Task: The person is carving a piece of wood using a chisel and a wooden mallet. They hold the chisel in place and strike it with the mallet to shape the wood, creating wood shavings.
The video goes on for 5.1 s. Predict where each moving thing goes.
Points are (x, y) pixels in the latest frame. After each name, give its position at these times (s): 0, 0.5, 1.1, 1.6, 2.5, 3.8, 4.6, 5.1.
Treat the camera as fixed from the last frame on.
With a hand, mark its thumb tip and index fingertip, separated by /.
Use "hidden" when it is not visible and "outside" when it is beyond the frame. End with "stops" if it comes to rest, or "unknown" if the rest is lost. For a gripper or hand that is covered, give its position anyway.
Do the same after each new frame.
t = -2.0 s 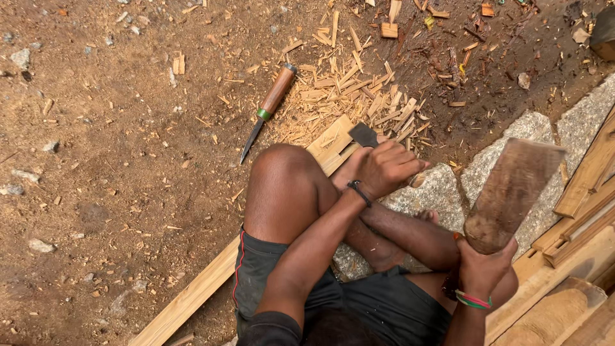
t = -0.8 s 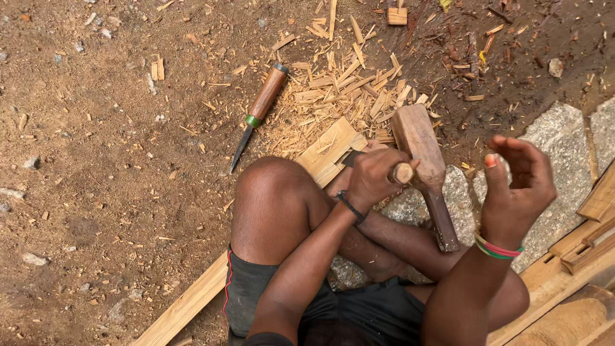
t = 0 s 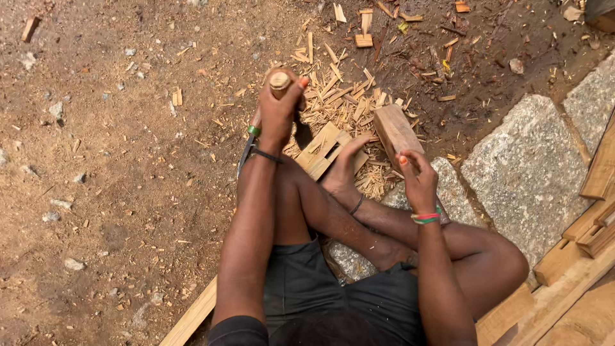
wooden mallet: (406, 154) (406, 154) (406, 154) (406, 154) (401, 141) (527, 195) (556, 171) (396, 121)
wide flat chisel with wooden handle: (292, 111) (280, 78) stops
narrow chisel with green collar: (253, 133) (253, 133) (251, 101) (306, 61) (336, 104) (316, 86) (334, 99) (349, 101)
left hand: (304, 83)/(296, 85) (293, 47)/(280, 23) (269, 95)/(258, 78) (322, 39)/(306, 24) (363, 101)/(357, 98) (338, 74)/(331, 80) (364, 94)/(354, 85) (368, 111)/(368, 92)
right hand: (404, 158)/(403, 153) (403, 162)/(409, 156) (419, 153)/(426, 151) (414, 153)/(422, 156) (404, 172)/(420, 163) (476, 197)/(502, 176) (578, 180)/(561, 169) (407, 173)/(427, 154)

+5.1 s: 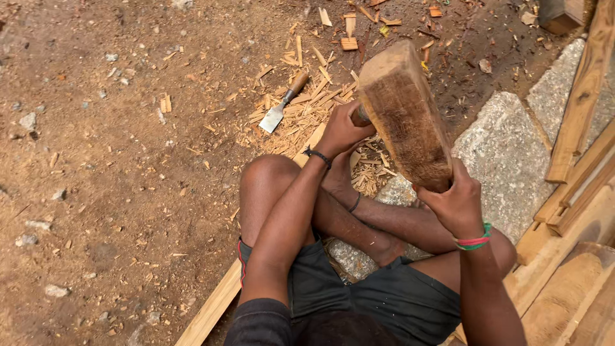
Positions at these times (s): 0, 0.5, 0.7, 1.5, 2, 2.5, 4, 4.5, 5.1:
wooden mallet: (413, 135) (566, 168) (419, 131) (411, 152) (441, 200) (429, 206) (423, 119) stops
narrow chisel with green collar: (357, 119) (355, 128) (358, 126) (367, 106) (372, 96) (340, 102) (505, 245) outside outside
long wooden plank with mortise slots: (226, 290) (226, 290) (226, 290) (226, 290) (226, 290) (226, 290) (226, 290) (218, 278) (210, 251)
left hand: (375, 128)/(374, 110) (382, 133)/(380, 115) (376, 137)/(381, 114) (371, 149)/(368, 131) (393, 95)/(380, 86) (367, 93)/(351, 93) (362, 234)/(332, 198) (248, 216)/(235, 205) (231, 214)/(220, 207)
right hand: (420, 185)/(437, 166) (495, 158)/(529, 154) (433, 179)/(458, 163) (432, 190)/(452, 166) (431, 239)/(449, 228) (424, 244)/(435, 232) (468, 238)/(456, 234) (554, 309)/(534, 298) outside

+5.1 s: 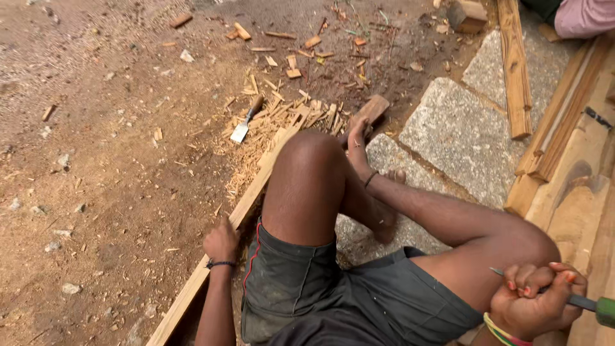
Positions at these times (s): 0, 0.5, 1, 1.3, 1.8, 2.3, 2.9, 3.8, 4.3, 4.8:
narrow chisel with green collar: (601, 309) (496, 185) (437, 158) (417, 165) (429, 169) (386, 142) (344, 145) (340, 140) (339, 148) (333, 152)
long wooden plank with mortise slots: (215, 255) (206, 291) (216, 285) (214, 286) (205, 292) (212, 276) (221, 264) stops
left hand: (234, 228)/(225, 223) (222, 277)/(209, 266) (220, 275)/(217, 260) (231, 277)/(218, 264) (225, 275)/(214, 265) (239, 265)/(227, 249) (370, 137)/(363, 128) (360, 131)/(353, 123) (355, 140)/(350, 131) (351, 148)/(343, 149)
right hand: (570, 277)/(545, 277) (477, 185)/(458, 185) (407, 162)/(403, 164) (396, 170)/(398, 171) (414, 175)/(432, 168) (365, 140)/(372, 139) (316, 173)/(323, 165) (392, 90)/(387, 94) (349, 88)/(341, 108) (332, 113)/(325, 130)

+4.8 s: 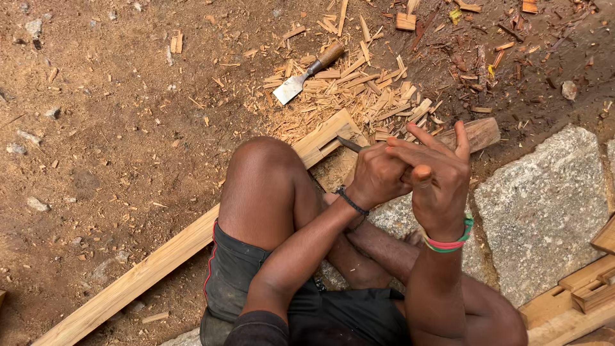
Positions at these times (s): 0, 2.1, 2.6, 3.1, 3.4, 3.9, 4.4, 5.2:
narrow chisel with green collar: (384, 161) hidden hidden (499, 228) outside outside (466, 137) (469, 116)
long wooden plank with mortise slots: (183, 245) (156, 291) (166, 281) (151, 263) (135, 212) outside outside (219, 287)
left hand: (413, 171)/(401, 168) (184, 286)/(150, 263) (197, 261)/(173, 252) (182, 239)/(169, 231) (166, 206)/(127, 191) (365, 184)/(302, 129) (408, 247)/(382, 179) (212, 260)/(216, 213)

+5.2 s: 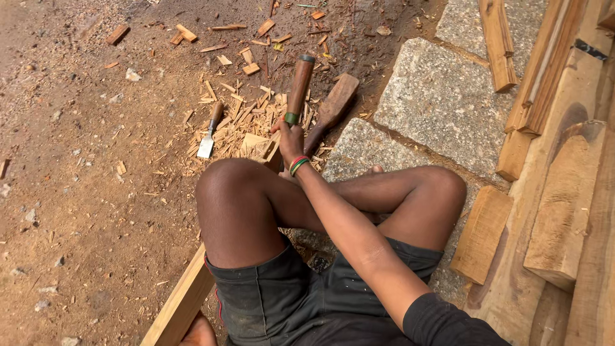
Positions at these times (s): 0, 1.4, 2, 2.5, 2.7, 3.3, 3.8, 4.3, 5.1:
wooden mallet: (332, 109) (332, 109) (332, 109) (332, 109) (342, 94) (362, 90) (452, 73) (386, 110) (348, 107)
narrow chisel with green collar: (295, 104) (281, 102) (256, 125) (211, 93) (216, 97) (233, 106) (246, 114) stops
long wooden plank with mortise slots: (187, 298) (186, 307) (252, 146) stops
left hand: (176, 281)/(183, 263) (184, 324)/(167, 323) (218, 144)/(212, 128) (220, 82)/(216, 87) (231, 88)/(227, 93) (251, 103)/(244, 105) (263, 112)/(251, 109) (267, 111)/(256, 106) (265, 110)/(255, 106)
right hand: (281, 117)/(275, 126) (286, 118)/(290, 123) (268, 143)/(274, 145) (326, 127)/(334, 133) (320, 132)/(337, 136) (368, 130)/(360, 132) (407, 117)/(416, 118) (385, 139)/(383, 141) (338, 152)/(347, 150)

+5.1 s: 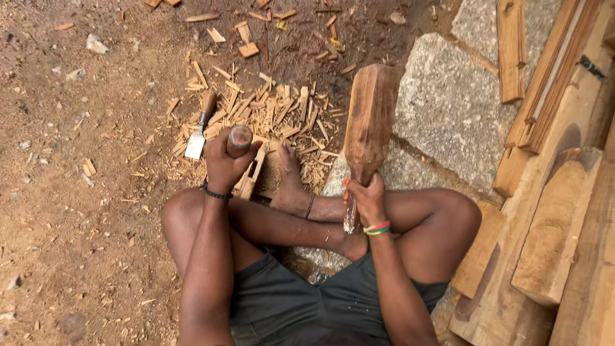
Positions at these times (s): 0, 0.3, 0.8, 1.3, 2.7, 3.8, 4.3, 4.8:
wooden mallet: (366, 139) (389, 100) (391, 110) (381, 136) (361, 128) (345, 130) (344, 125) (344, 120)
narrow chisel with green collar: (239, 149) (227, 156) (226, 158) (246, 155) (283, 166) (260, 156) (241, 153) (267, 160)
left hand: (258, 141)/(244, 136) (249, 148)/(234, 144) (249, 151)/(240, 152) (266, 152)/(254, 143) (301, 167)/(291, 152) (281, 156)/(269, 153) (266, 145)/(256, 151) (287, 161)/(274, 155)
right hand: (347, 176)/(356, 170) (351, 171)/(366, 154) (346, 184)/(355, 173) (350, 190)/(357, 187) (346, 187)/(351, 186) (335, 191)/(341, 190) (332, 190)/(338, 188) (332, 185)/(337, 183)

